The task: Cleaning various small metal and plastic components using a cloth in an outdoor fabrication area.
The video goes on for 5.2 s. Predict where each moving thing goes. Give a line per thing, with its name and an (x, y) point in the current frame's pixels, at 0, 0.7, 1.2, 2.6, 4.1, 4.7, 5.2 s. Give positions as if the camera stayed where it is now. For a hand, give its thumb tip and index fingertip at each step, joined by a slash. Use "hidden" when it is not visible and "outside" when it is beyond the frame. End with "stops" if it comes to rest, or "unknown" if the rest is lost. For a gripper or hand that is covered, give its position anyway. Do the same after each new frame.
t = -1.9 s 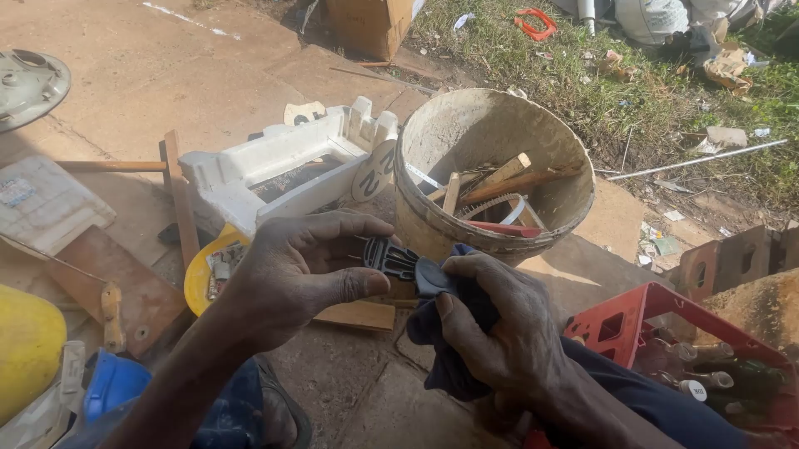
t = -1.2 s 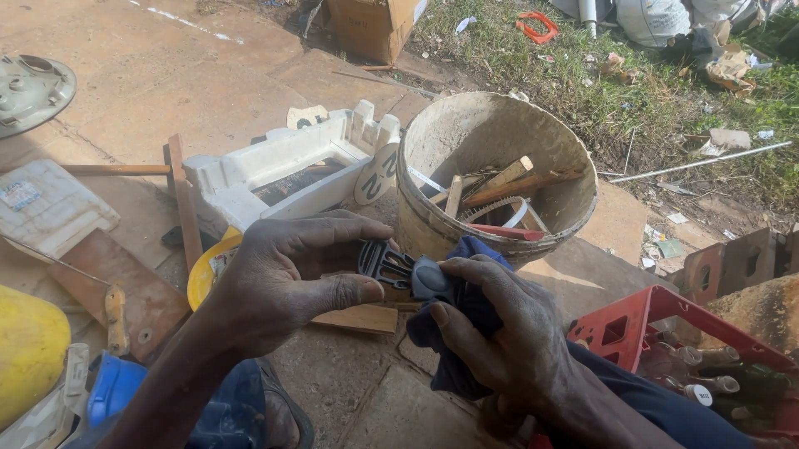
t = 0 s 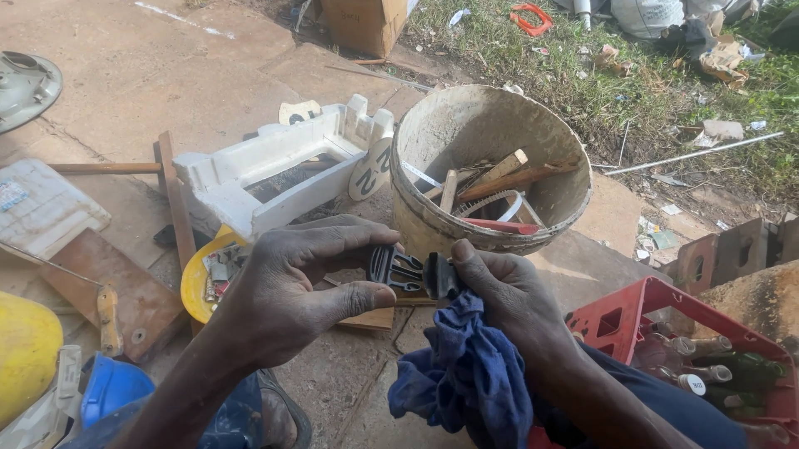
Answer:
blue cloth: (462, 368) (468, 363) (460, 368) (453, 370) (445, 364) (447, 358) (449, 358)
left hand: (386, 302)/(400, 240) (391, 314)/(402, 249) (403, 317)/(412, 252) (398, 304)/(401, 246) (400, 317)/(403, 262) (380, 306)/(391, 251) (382, 306)/(392, 257)
right hand: (462, 250)/(439, 287) (461, 258)/(437, 283) (459, 256)/(431, 285) (420, 302)/(418, 250) (427, 306)/(424, 270) (429, 296)/(430, 259) (431, 299)/(430, 259)

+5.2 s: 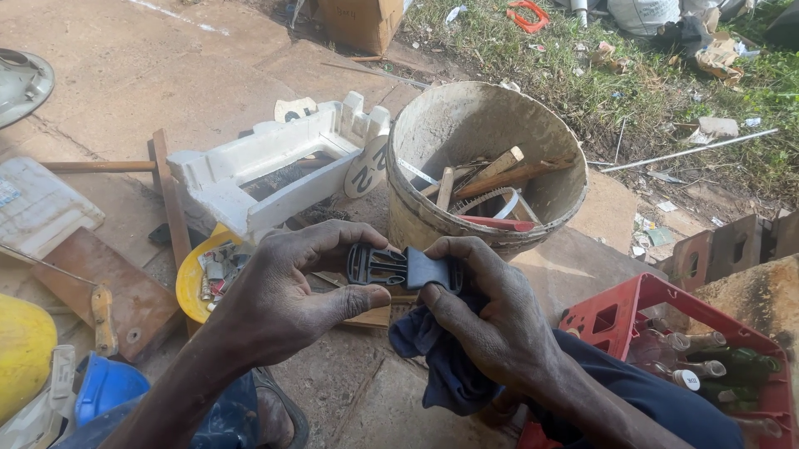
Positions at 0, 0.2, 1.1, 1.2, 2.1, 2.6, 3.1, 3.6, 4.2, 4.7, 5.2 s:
black plastic side-release buckle: (404, 268) (404, 274) (410, 279) (411, 281) (414, 274) (415, 279) (418, 290) stops
blue cloth: (447, 355) (443, 359) (440, 361) (440, 363) (463, 363) (463, 369) (448, 368) (449, 373) (452, 366) stops
left hand: (379, 303)/(389, 253) (385, 307)/(394, 259) (399, 320)/(403, 257) (397, 321)/(404, 259) (404, 323)/(405, 243) (406, 329)/(408, 246) (406, 332)/(415, 258) (405, 336)/(417, 265) (400, 330)/(411, 266) (402, 332)/(412, 264) (406, 330)/(414, 258)
right hand: (429, 296)/(428, 256) (423, 302)/(420, 262) (419, 308)/(416, 260) (422, 309)/(416, 260) (452, 292)/(436, 249) (449, 295)/(433, 252) (423, 327)/(423, 270) (424, 328)/(430, 283) (433, 321)/(437, 280) (429, 321)/(432, 275) (426, 323)/(429, 273)

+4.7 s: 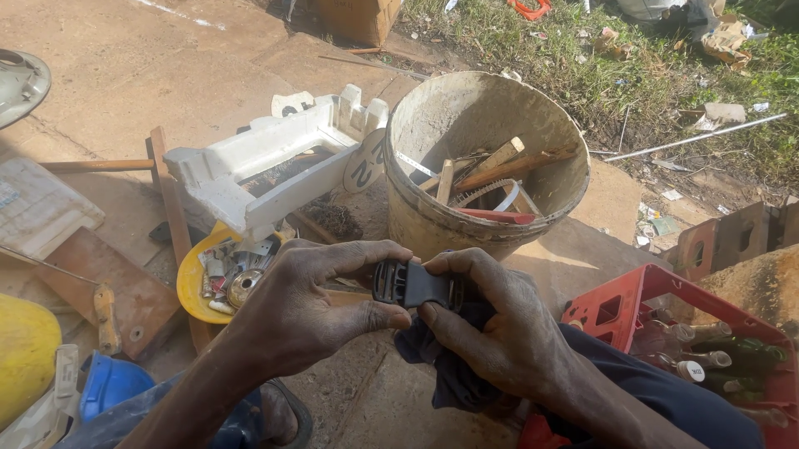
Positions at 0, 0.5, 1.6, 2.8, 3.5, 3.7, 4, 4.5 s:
black plastic side-release buckle: (417, 286) (419, 285) (410, 267) (413, 267) (413, 271) (413, 272) (412, 276) (406, 264)
left hand: (399, 328)/(409, 260) (403, 326)/(411, 253) (391, 270)/(410, 254) (391, 288)/(404, 233) (392, 306)/(408, 237) (390, 310)/(409, 238) (393, 313)/(412, 242) (396, 291)/(409, 250)
right hand: (427, 317)/(430, 270) (425, 319)/(427, 268) (459, 250)/(416, 287) (430, 300)/(430, 260) (426, 312)/(428, 258) (423, 316)/(430, 260) (423, 320)/(426, 262) (428, 304)/(427, 248)

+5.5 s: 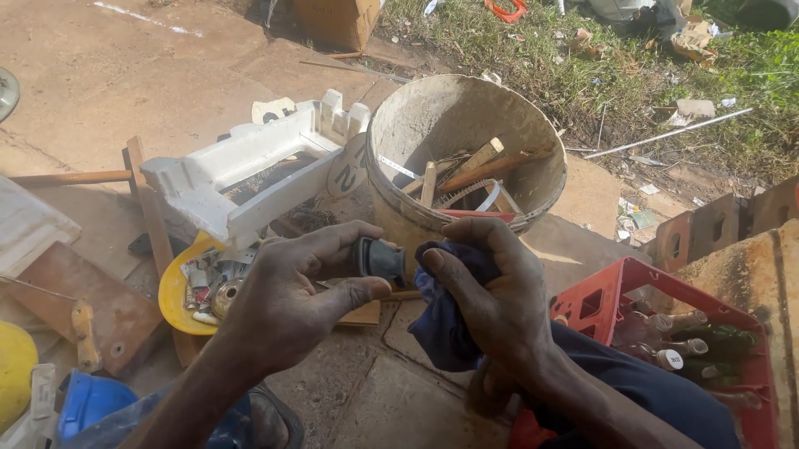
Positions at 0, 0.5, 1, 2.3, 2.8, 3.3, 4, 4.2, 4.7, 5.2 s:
black plastic side-release buckle: (381, 259) (380, 255) (390, 264) (393, 271) (363, 253) (384, 263) (391, 279) (385, 273) (385, 280) (382, 267)
blue cloth: (447, 312) (448, 323) (441, 339) (452, 314) (451, 323) (467, 324) (444, 332) (456, 346) (445, 339) (452, 331)
left hand: (380, 295)/(380, 230) (366, 295)/(377, 227) (398, 302)/(397, 238) (387, 257)/(416, 282) (346, 237)/(383, 261) (397, 282)/(407, 244) (403, 294)/(414, 251) (395, 293)/(404, 249) (398, 297)/(409, 251) (394, 288)/(405, 245)
right hand: (431, 266)/(446, 236) (441, 252)/(434, 249) (430, 271)/(424, 257) (443, 261)/(436, 238) (432, 274)/(431, 254) (464, 243)/(454, 229) (421, 269)/(424, 258) (413, 280)/(419, 283) (409, 285)/(414, 273) (429, 265)/(424, 251)

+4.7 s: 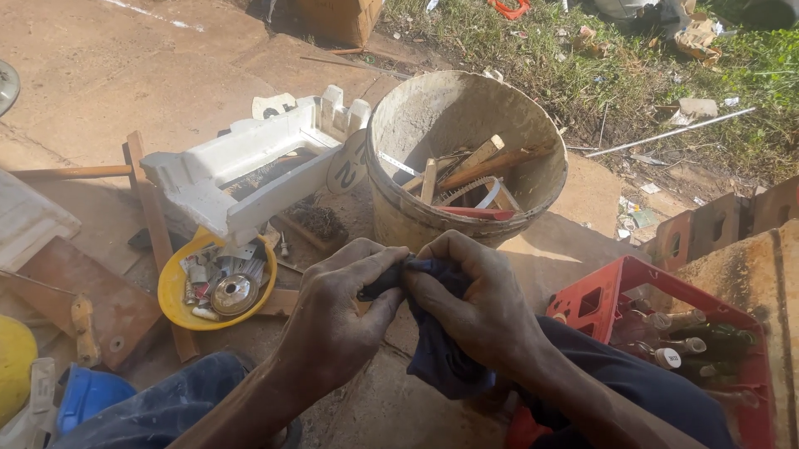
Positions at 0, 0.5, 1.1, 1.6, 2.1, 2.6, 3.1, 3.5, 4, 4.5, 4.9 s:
black plastic side-release buckle: (385, 281) (382, 268) (415, 267) (409, 272) (415, 269) (423, 258) (440, 242) (438, 252) (434, 265) stops
blue cloth: (444, 339) (451, 332) (475, 336) (466, 330) (474, 325) (478, 324) (499, 313) (489, 317) (486, 328) (484, 331) (481, 333)
left hand: (397, 298)/(408, 252) (393, 289)/(405, 246) (414, 289)/(417, 250) (399, 290)/(404, 266) (403, 294)/(407, 268) (412, 287)/(416, 248) (422, 278)/(422, 225) (423, 293)/(424, 253) (425, 298)/(424, 254) (420, 298)/(428, 262) (420, 298)/(424, 262)
right hand: (409, 286)/(414, 274) (429, 267)/(424, 252) (459, 250)/(439, 254) (439, 288)/(431, 249) (452, 281)/(448, 243) (460, 274)/(449, 234) (490, 232)/(465, 211) (480, 250)/(457, 221) (469, 254)/(447, 240) (469, 257)/(446, 249) (455, 257)/(444, 258)

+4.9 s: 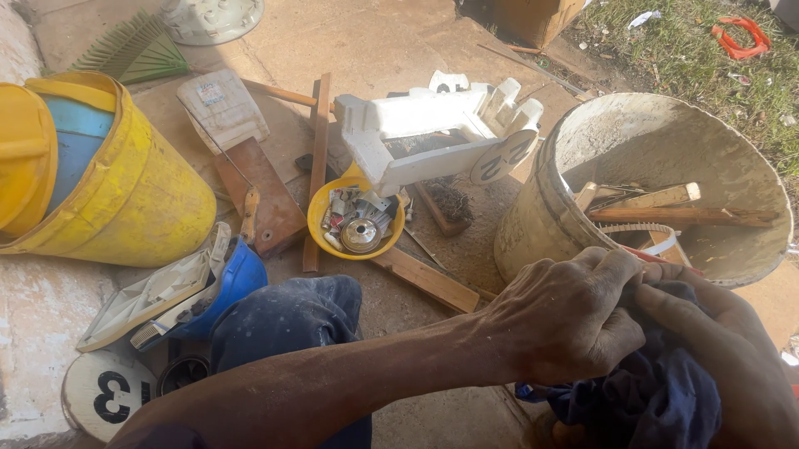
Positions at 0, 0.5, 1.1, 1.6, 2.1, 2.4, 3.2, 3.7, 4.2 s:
black plastic side-release buckle: (630, 293) (623, 293) (629, 278) (622, 281) (629, 275) (625, 276) (617, 273) (618, 269) (622, 282)
left hand: (628, 321)/(632, 284) (622, 318)/(626, 283) (640, 310)/(631, 282) (628, 314)/(626, 297) (628, 302)/(628, 285) (626, 303)/(620, 285) (619, 301)/(620, 273) (629, 311)/(639, 260) (631, 331)/(645, 261)
right hand: (652, 292)/(628, 287) (655, 292)/(622, 298) (667, 299)/(648, 267) (652, 312)/(652, 292) (674, 307)/(664, 289) (668, 306)/(658, 286) (656, 309)/(659, 277) (637, 310)/(639, 264) (624, 320)/(625, 265)

